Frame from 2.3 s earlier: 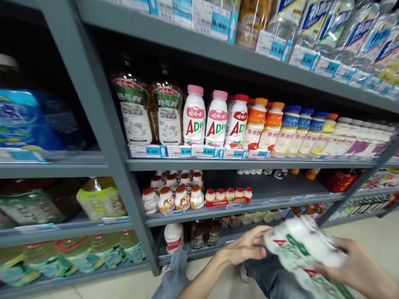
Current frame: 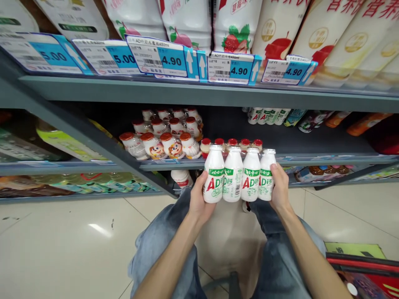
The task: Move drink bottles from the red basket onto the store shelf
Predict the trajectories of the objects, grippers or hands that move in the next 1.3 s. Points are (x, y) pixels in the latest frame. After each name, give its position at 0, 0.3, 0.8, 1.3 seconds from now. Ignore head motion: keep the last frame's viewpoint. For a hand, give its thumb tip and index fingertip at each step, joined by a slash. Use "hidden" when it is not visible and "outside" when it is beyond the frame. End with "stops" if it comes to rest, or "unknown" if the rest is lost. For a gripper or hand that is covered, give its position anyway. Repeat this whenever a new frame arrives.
left hand: (208, 169)/(214, 167) (203, 168)/(207, 169) (204, 175)/(204, 178) (204, 173)/(205, 176)
right hand: (271, 164)/(265, 166) (275, 170)/(268, 167) (275, 174)/(270, 170) (278, 173)/(271, 170)

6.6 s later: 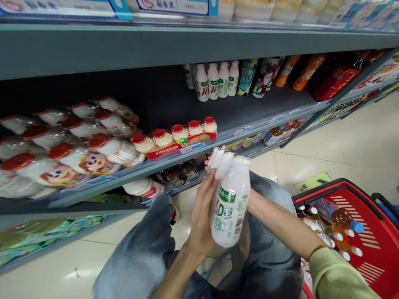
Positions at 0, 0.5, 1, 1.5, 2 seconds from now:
four-pack of white AD milk bottles: (228, 195) (188, 183) (192, 186) stops
left hand: (228, 205)/(216, 181) (177, 203)/(168, 177) (183, 203)/(174, 177) (188, 204)/(179, 178) (188, 204)/(180, 177)

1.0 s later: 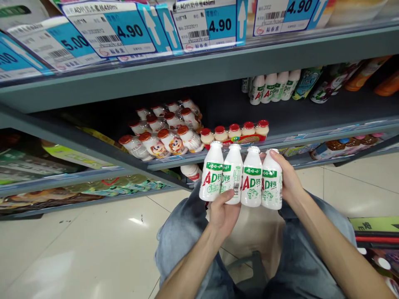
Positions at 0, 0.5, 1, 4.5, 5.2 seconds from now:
four-pack of white AD milk bottles: (241, 177) (244, 177) (245, 176) (325, 109) (283, 107)
left hand: (235, 189)/(227, 166) (239, 191)/(230, 167) (239, 191)/(231, 167) (267, 210)/(272, 203) (262, 211)/(267, 202)
right hand: (269, 151)/(261, 156) (271, 150)/(265, 156) (271, 150)/(266, 155) outside (319, 80)/(322, 84)

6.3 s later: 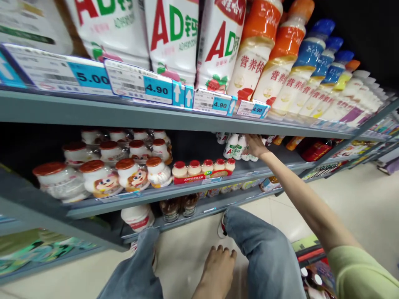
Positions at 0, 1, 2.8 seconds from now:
four-pack of white AD milk bottles: (242, 148) (236, 140) (244, 140)
left hand: (233, 274)/(235, 254) (234, 274)/(236, 258) (233, 285)/(235, 270)
right hand: (244, 154)/(241, 134) (239, 144)/(236, 132) (369, 272)/(379, 295)

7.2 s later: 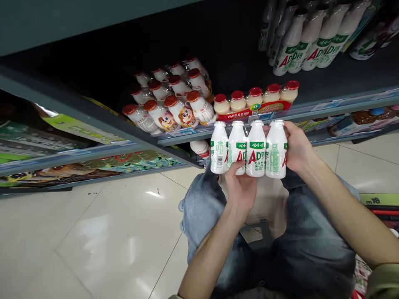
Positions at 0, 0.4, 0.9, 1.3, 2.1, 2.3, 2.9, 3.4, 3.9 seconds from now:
four-pack of white AD milk bottles: (248, 149) (246, 153) (250, 156) (255, 154) stops
left hand: (247, 161)/(238, 146) (233, 154)/(235, 145) (234, 155)/(239, 148) (241, 156)/(241, 150) (230, 157)/(240, 149) (232, 156)/(241, 150) (241, 157)/(244, 151) stops
right hand: (277, 119)/(263, 126) (260, 129)/(262, 129) (263, 137)/(266, 131) (271, 129)/(273, 131) (266, 130)/(271, 136) (267, 131)/(273, 137) (271, 132)/(277, 137) (268, 132)/(272, 137) (269, 132)/(272, 136)

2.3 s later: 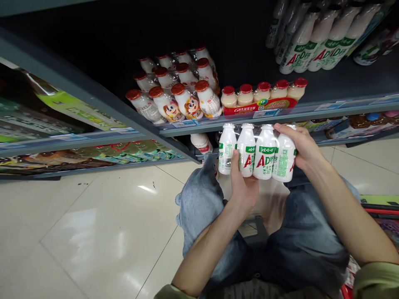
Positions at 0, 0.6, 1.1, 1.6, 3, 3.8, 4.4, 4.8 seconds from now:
four-pack of white AD milk bottles: (256, 152) (260, 152) (257, 152) (257, 151) (257, 151) (256, 149) (263, 148) (290, 169)
left hand: (236, 149)/(244, 144) (245, 150)/(248, 145) (244, 152)/(245, 146) (245, 153)/(244, 146) (247, 156)/(245, 145) (256, 167)/(246, 148) (271, 168)/(257, 144) unknown
right hand: (273, 125)/(278, 132) (277, 127)/(281, 133) (274, 127)/(277, 132) (274, 127)/(276, 132) (276, 126)/(278, 130) (280, 121)/(282, 128) (296, 112)/(287, 122) (302, 113)/(302, 126)

